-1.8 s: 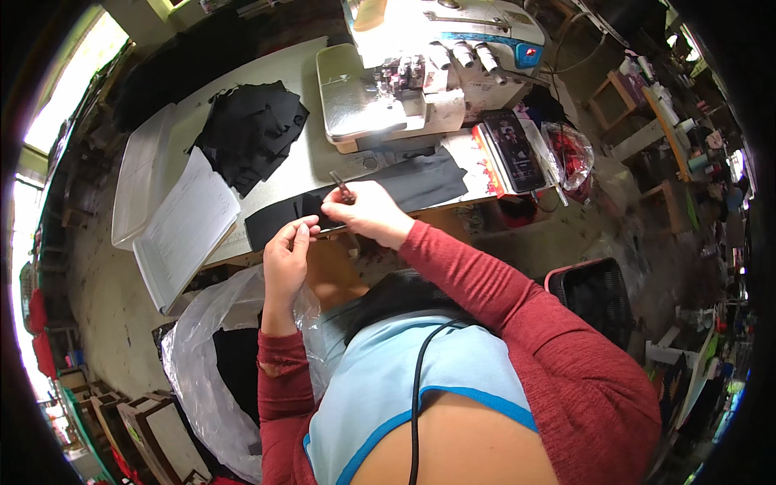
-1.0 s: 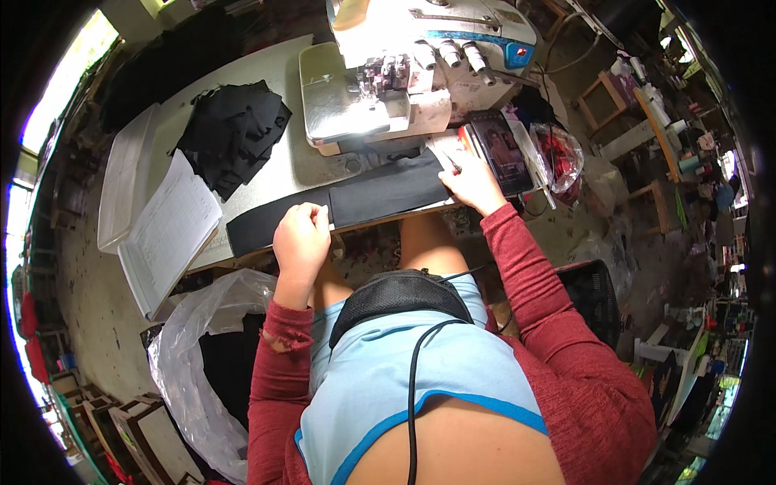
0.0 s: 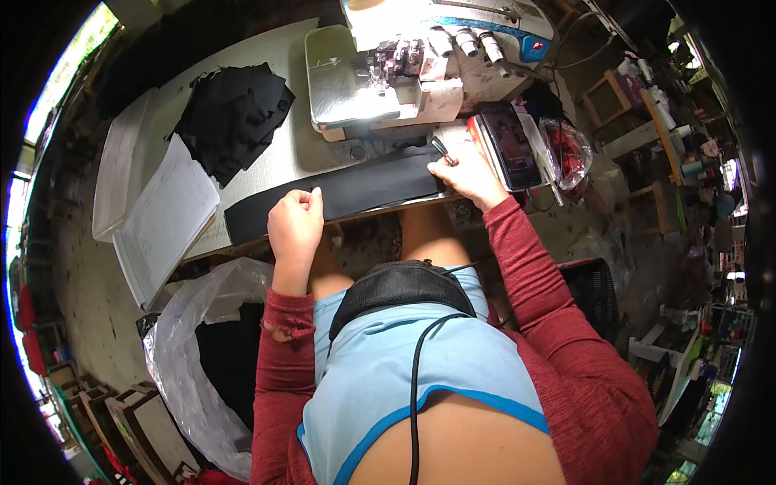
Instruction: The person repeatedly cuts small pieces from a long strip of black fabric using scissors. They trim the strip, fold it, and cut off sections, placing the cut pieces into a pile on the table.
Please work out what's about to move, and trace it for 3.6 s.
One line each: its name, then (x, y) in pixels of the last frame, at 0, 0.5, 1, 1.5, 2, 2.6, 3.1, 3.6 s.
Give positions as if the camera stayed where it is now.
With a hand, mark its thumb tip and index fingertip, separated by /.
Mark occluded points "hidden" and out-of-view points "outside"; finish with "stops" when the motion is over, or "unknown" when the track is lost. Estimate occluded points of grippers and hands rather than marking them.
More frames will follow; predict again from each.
thread snips: (443, 150) (450, 151) (446, 153) (432, 107) (434, 125) (399, 132) (382, 90) (388, 113)
black fabric strip: (378, 182) (381, 181) (407, 199) (331, 129) (367, 115) (356, 98) (287, 62) (202, 92)
left hand: (319, 192)/(311, 204) (323, 189)/(307, 205) (361, 234)/(343, 232) (245, 147)/(241, 134) (371, 144)/(367, 109) (358, 111)/(358, 89) (282, 85)/(283, 68) (202, 81)/(191, 80)
right hand: (429, 169)/(440, 177) (437, 169)/(451, 173) (438, 173)/(443, 154) (411, 127)/(415, 123) (408, 132)/(414, 108) (401, 144)/(392, 109) (379, 98)/(382, 80) (373, 118)/(377, 98)

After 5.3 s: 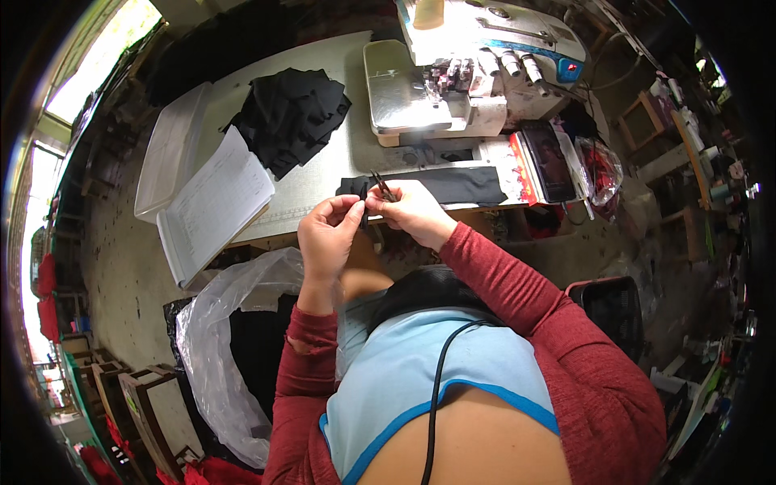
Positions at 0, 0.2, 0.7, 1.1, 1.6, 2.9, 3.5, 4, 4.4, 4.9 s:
thread snips: (384, 188) (375, 192) (493, 176) (500, 174) (499, 175) (465, 117) (438, 148) (459, 129) (427, 103) (522, 170)
black fabric strip: (424, 186) (427, 184) (431, 192) (436, 192) (442, 189) (426, 129) (414, 119) (345, 80) (335, 99) hidden
left hand: (357, 205)/(357, 198) (351, 203)/(347, 195) (281, 220)/(279, 216) (349, 189)/(341, 192) (399, 186)/(381, 182) (425, 151)/(429, 125) (419, 134)/(419, 108) (341, 81)/(338, 72) (318, 77)/(315, 63) (292, 208)/(276, 208)
right hand: (367, 199)/(367, 203) (357, 199)/(357, 202) (479, 184)/(488, 187) (491, 182)/(500, 182) (492, 187)/(500, 184) (450, 129)/(451, 125) (446, 156)/(432, 121) (441, 133)/(446, 112) (421, 101)/(420, 90) (509, 170)/(512, 156)

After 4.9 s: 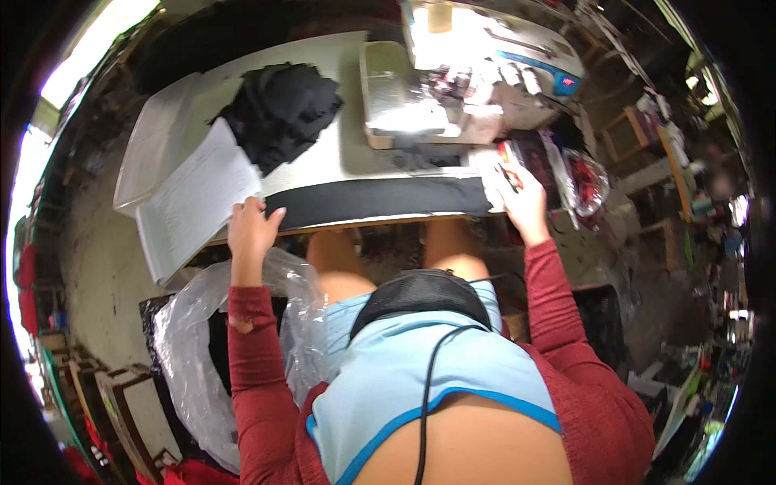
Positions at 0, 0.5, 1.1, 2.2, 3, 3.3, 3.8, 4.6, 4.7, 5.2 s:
thread snips: (510, 178) (487, 179) (399, 193) (388, 200) (472, 180) (328, 146) (431, 167) (482, 181) stops
black fabric strip: (378, 196) (380, 196) (428, 189) (422, 190) (412, 196) (337, 198) (381, 192) (416, 197) (417, 197) (422, 195)
left hand: (275, 206)/(258, 206) (268, 209)/(262, 198) (369, 207)/(362, 192) (353, 211)/(348, 200) (356, 192)/(344, 201) (312, 192)/(315, 185) (279, 192)/(294, 200) (351, 189)/(340, 201) (361, 190)/(347, 201) (395, 205)/(384, 179)
right hand: (497, 178)/(501, 164) (470, 179)/(470, 172) (377, 201)/(380, 201) (371, 209)/(372, 215) (453, 183)/(458, 193) (326, 160)/(332, 158) (416, 173)/(417, 183) (473, 187)/(478, 194) (473, 188)/(478, 196) (474, 191)/(479, 183)

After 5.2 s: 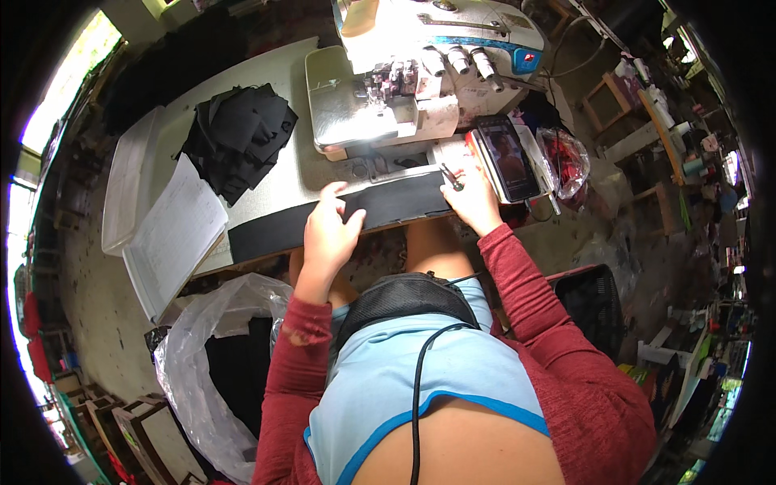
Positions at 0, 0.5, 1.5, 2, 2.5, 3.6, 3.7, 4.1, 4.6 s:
thread snips: (451, 177) (452, 175) (393, 156) (407, 146) (383, 110) (441, 170) (393, 188) (337, 213) (348, 203)
black fabric strip: (393, 200) (411, 227) (362, 127) (296, 92) (272, 115) hidden hidden hidden hidden
black fabric strip: hidden (341, 214) (341, 214) (341, 214) (341, 214) (335, 223) (335, 225) (384, 211) (388, 209)
left hand: (363, 217)/(348, 192) (346, 256)/(373, 244) (369, 148)/(367, 118) (299, 94)/(293, 92) (254, 93)/(242, 74) (258, 230)/(240, 216) (283, 227)/(266, 210) (314, 221)/(306, 207) (319, 217)/(310, 205)
right hand: (448, 188)/(452, 179) (455, 182)/(441, 176) (398, 162)/(385, 127) (389, 149)/(396, 128) (378, 108)/(378, 96) (434, 180)/(439, 170) (385, 197)/(386, 187) (329, 226)/(336, 221) (331, 217)/(331, 222)

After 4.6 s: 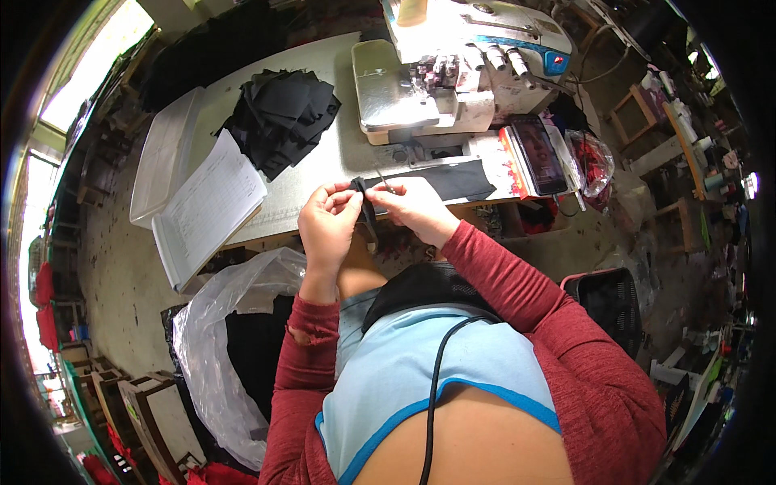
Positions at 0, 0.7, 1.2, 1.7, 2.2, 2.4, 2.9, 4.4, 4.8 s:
thread snips: (387, 184) (484, 168) (486, 164) (480, 164) (478, 163) (479, 167) (457, 114) (411, 96) (466, 125)
black fabric strip: (430, 182) (424, 188) (427, 187) (432, 184) (453, 201) (455, 212) (412, 123) (357, 92) (278, 102)
left hand: (359, 195)/(350, 184) (279, 219)/(272, 214) (278, 220)/(270, 215) (385, 183)/(369, 188) (408, 233)/(439, 224) (405, 237)/(440, 232) (391, 116)/(390, 98) (344, 101)/(349, 82) (267, 90)/(265, 81)
right hand: (370, 195)/(369, 202) (475, 176)/(481, 173) (483, 175)/(484, 159) (482, 175)/(483, 164) (485, 176)/(479, 156) (489, 177)/(477, 168) (438, 126)/(443, 119) (409, 96)/(410, 82) (457, 130)/(461, 115)

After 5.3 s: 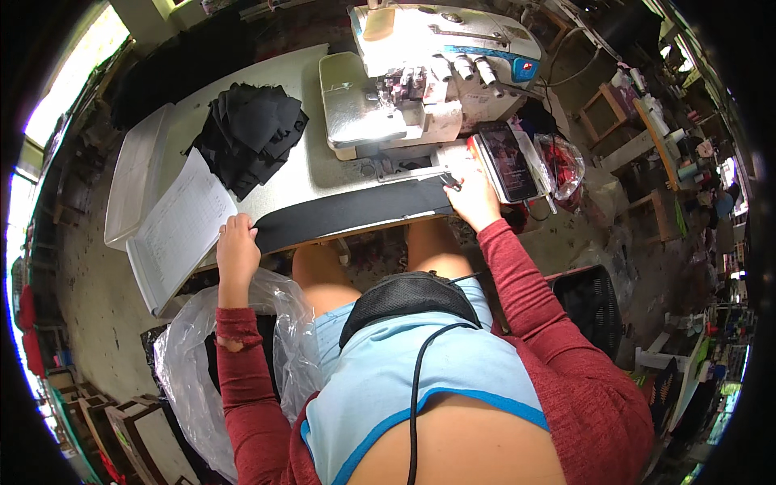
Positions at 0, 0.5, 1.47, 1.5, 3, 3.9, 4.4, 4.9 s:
thread snips: (450, 182) (423, 139) hidden hidden (409, 194) (443, 164) (380, 135) (408, 157)
black fabric strip: (354, 210) (351, 208) (327, 102) (334, 96) (366, 193) (380, 198) (333, 184) (378, 144)
black fabric strip: hidden (413, 200) (372, 207) stops
left hand: (252, 231)/(246, 224) (251, 211)/(261, 204) (277, 233)/(282, 218) (274, 232)/(279, 217) (364, 178)/(358, 164) (361, 187)/(350, 178) (330, 117)/(326, 101) (378, 146)/(375, 136)
right hand: (449, 187)/(456, 176) (411, 146)/(411, 131) outside outside (391, 215)/(392, 171) (396, 175)/(401, 173) (353, 137)/(363, 128) (387, 151)/(389, 148)

